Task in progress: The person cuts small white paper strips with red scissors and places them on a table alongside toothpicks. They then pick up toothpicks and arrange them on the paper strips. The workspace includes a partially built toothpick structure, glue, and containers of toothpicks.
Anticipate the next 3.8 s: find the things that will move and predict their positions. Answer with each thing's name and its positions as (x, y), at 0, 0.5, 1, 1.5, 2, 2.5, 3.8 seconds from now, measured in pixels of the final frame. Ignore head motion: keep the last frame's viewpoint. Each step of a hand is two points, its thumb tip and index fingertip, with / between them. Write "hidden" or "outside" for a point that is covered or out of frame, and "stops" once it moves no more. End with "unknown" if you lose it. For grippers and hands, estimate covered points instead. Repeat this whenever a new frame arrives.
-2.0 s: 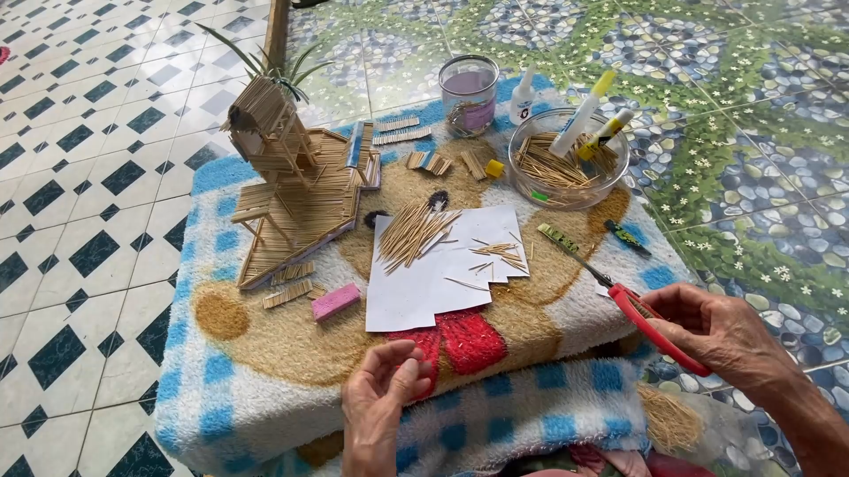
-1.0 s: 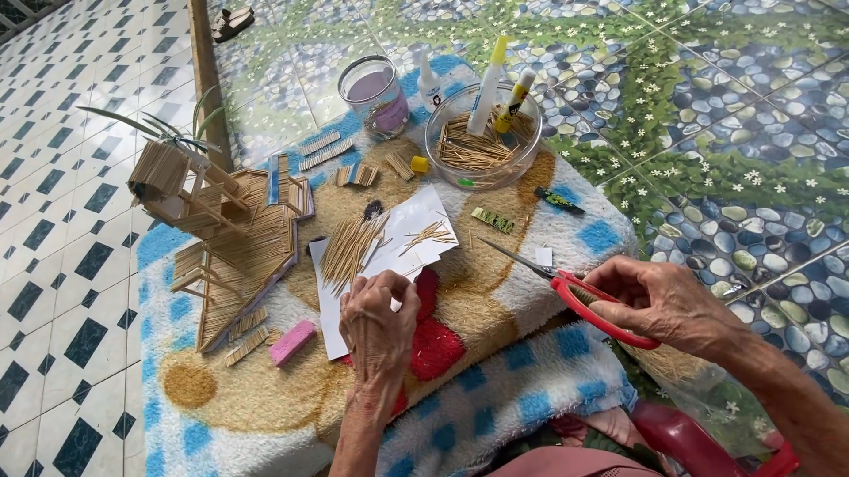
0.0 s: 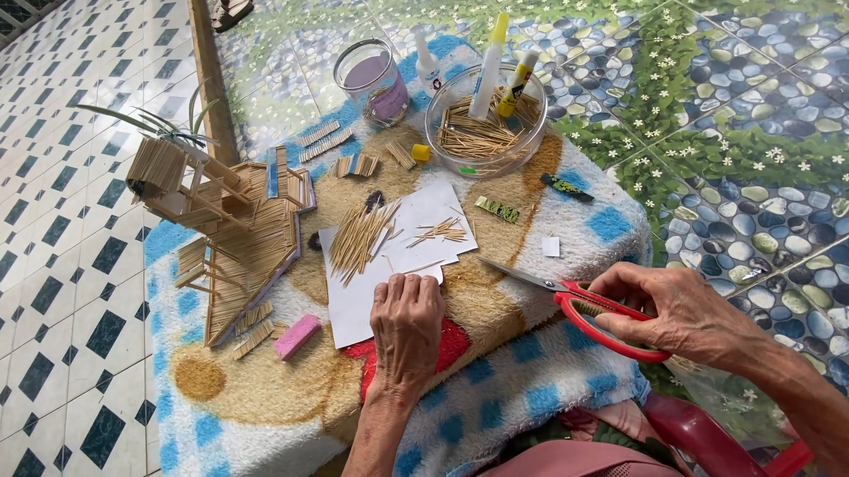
red-handled scissors: (573, 295) (572, 308) (518, 346) (481, 344) (494, 347) (498, 366) (488, 391)
white paper sheet: (391, 262) (384, 271) (377, 275) (368, 274) (366, 275) (374, 303) (384, 332)
left hand: (426, 284)/(432, 293) (416, 318)/(412, 315) (315, 378)/(338, 364) (338, 340)/(357, 342) (347, 337)/(356, 347) (349, 371)/(359, 386) (365, 399)/(381, 407)
right hand: (596, 317)/(589, 309) (599, 332)/(589, 318) (544, 358)/(533, 358) (500, 348)/(498, 361) (513, 360)/(510, 357) (518, 392)/(516, 380) (504, 413)/(497, 400)

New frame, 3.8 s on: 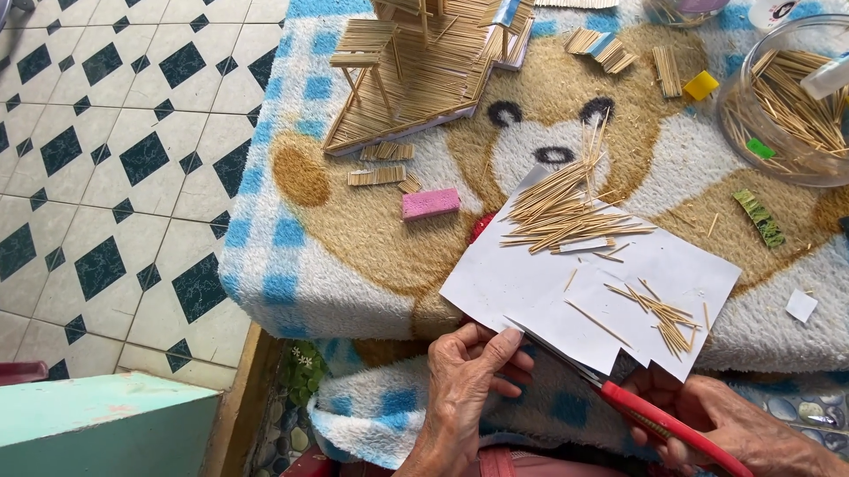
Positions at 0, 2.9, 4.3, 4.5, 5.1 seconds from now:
red-handled scissors: (617, 395) (740, 217) stops
left hand: (516, 329)/(519, 346) (511, 333)/(518, 343) (498, 327)/(509, 340) stops
right hand: (653, 441)/(613, 406) (652, 98)/(648, 112) (510, 343)/(515, 341) stops

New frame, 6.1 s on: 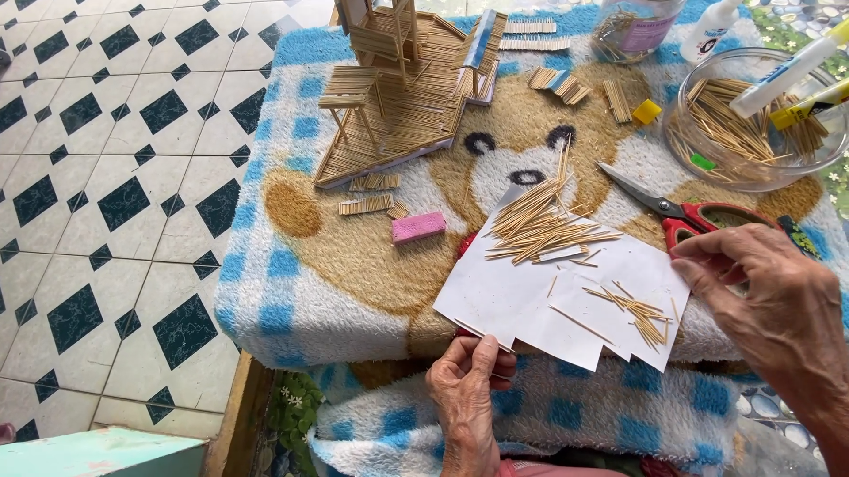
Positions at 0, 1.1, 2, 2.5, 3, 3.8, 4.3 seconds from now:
red-handled scissors: (682, 220) (682, 220) (690, 229) (664, 311) (632, 407) (620, 390) (627, 391)
white paper sheet: (560, 281) (559, 282) (563, 294) (551, 290) (535, 287) stops
single toothpick: (486, 338) (478, 339) (484, 346) (472, 340) stops
left hand: (491, 335)/(501, 351) (486, 337)/(496, 356) (491, 344)/(499, 361) (480, 343)/(484, 362) stops
right hand: (679, 263)/(682, 251) (555, 347)/(562, 343) (719, 271)/(734, 235) unknown

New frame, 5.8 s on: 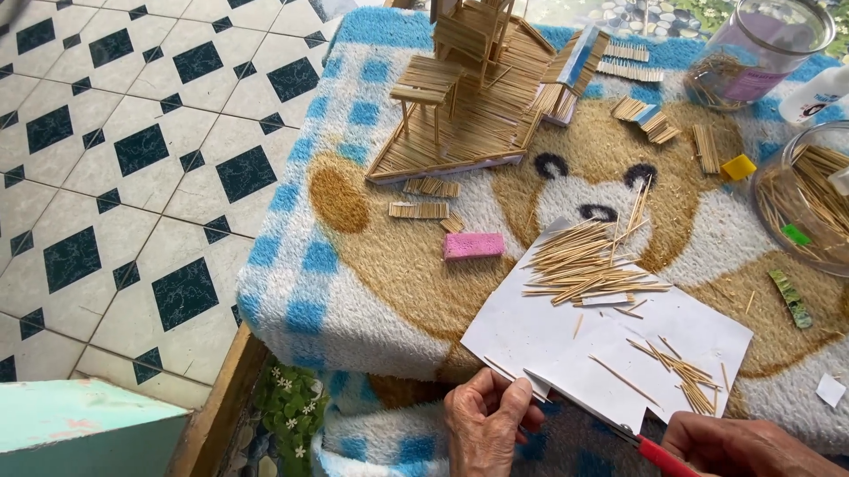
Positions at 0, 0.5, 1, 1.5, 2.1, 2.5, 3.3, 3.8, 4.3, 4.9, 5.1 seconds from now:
red-handled scissors: (643, 445) (646, 445) (640, 446) (634, 443) (633, 436) (629, 433) (664, 443) (635, 433) (619, 428) stops
right hand: (659, 469)/outside (671, 470)/outside (671, 476)/outside (677, 473)/outside (658, 464)/(672, 476) (667, 474)/(665, 471) outside outside/(663, 476) (662, 455)/(630, 467) (635, 456)/(642, 471) (633, 453)/(643, 471)

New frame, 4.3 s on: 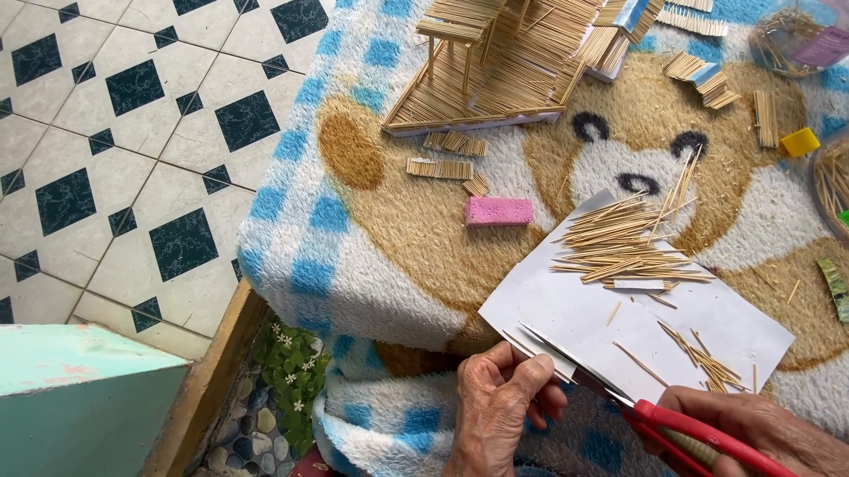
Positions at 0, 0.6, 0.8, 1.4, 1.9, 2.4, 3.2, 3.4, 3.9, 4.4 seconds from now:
red-handled scissors: (642, 412) (639, 410) (639, 409) (634, 407) (637, 402) (631, 395) (632, 400) (636, 404) (623, 400) (622, 393)
white paper sheet: (633, 307) (628, 299) (628, 300) (628, 299) (628, 294) stops
left hand: (548, 357)/(554, 377) (547, 359)/(553, 378) (547, 359)/(553, 378) (547, 363)/(554, 382) (550, 362)/(554, 381) (554, 362)/(554, 386) (544, 359)/(544, 378) (542, 356)/(540, 377) stops
right hand: (692, 444)/(648, 451) (657, 442)/(661, 456) (655, 439)/(661, 456) (668, 449)/(661, 452) (653, 432)/(667, 443) (661, 431)/(659, 438) (655, 431)/(658, 439) (656, 437)/(662, 442) (652, 442)/(656, 439) (639, 425)/(652, 434)

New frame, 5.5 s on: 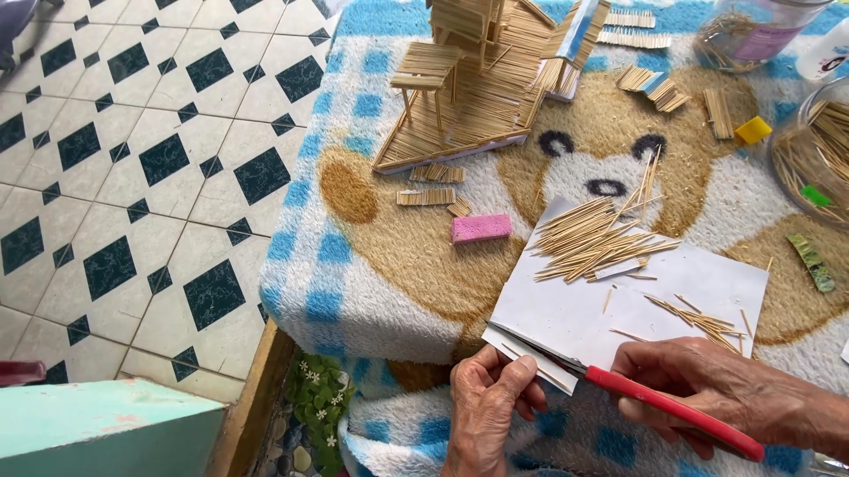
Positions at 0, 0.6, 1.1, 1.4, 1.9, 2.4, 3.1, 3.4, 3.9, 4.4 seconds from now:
red-handled scissors: (604, 379) (732, 400) outside outside outside stops
white paper sheet: (630, 291) (631, 298) (631, 298) (631, 298) (631, 298) (642, 284) (643, 278) stops
white paper strip: (531, 360) (522, 354) (496, 327) (496, 330) (530, 336) (549, 319) (550, 306) stops
single toothpick: (533, 366) (525, 359) (498, 333) (498, 335) (532, 341) (551, 325) (552, 312) stops
single toothpick: hidden hidden hidden hidden hidden (698, 190) (698, 190) (687, 192) (669, 196) (607, 199)
left hand: (532, 358)/(535, 371) (525, 360)/(531, 368) (502, 336)/(488, 316) (501, 334)/(498, 322) (538, 342)/(533, 322) (562, 327)/(546, 303) (560, 310)/(553, 290) (562, 312)/(553, 283) (566, 315)/(554, 285) (566, 313)/(561, 294)
right hand: (610, 405)/(634, 414) (702, 400)/(693, 417) outside outside (751, 398)/(790, 369) (748, 382)/(783, 359) (717, 204)/(696, 168) (678, 190)/(680, 189) (702, 165)/(689, 172) (616, 198)/(618, 193)

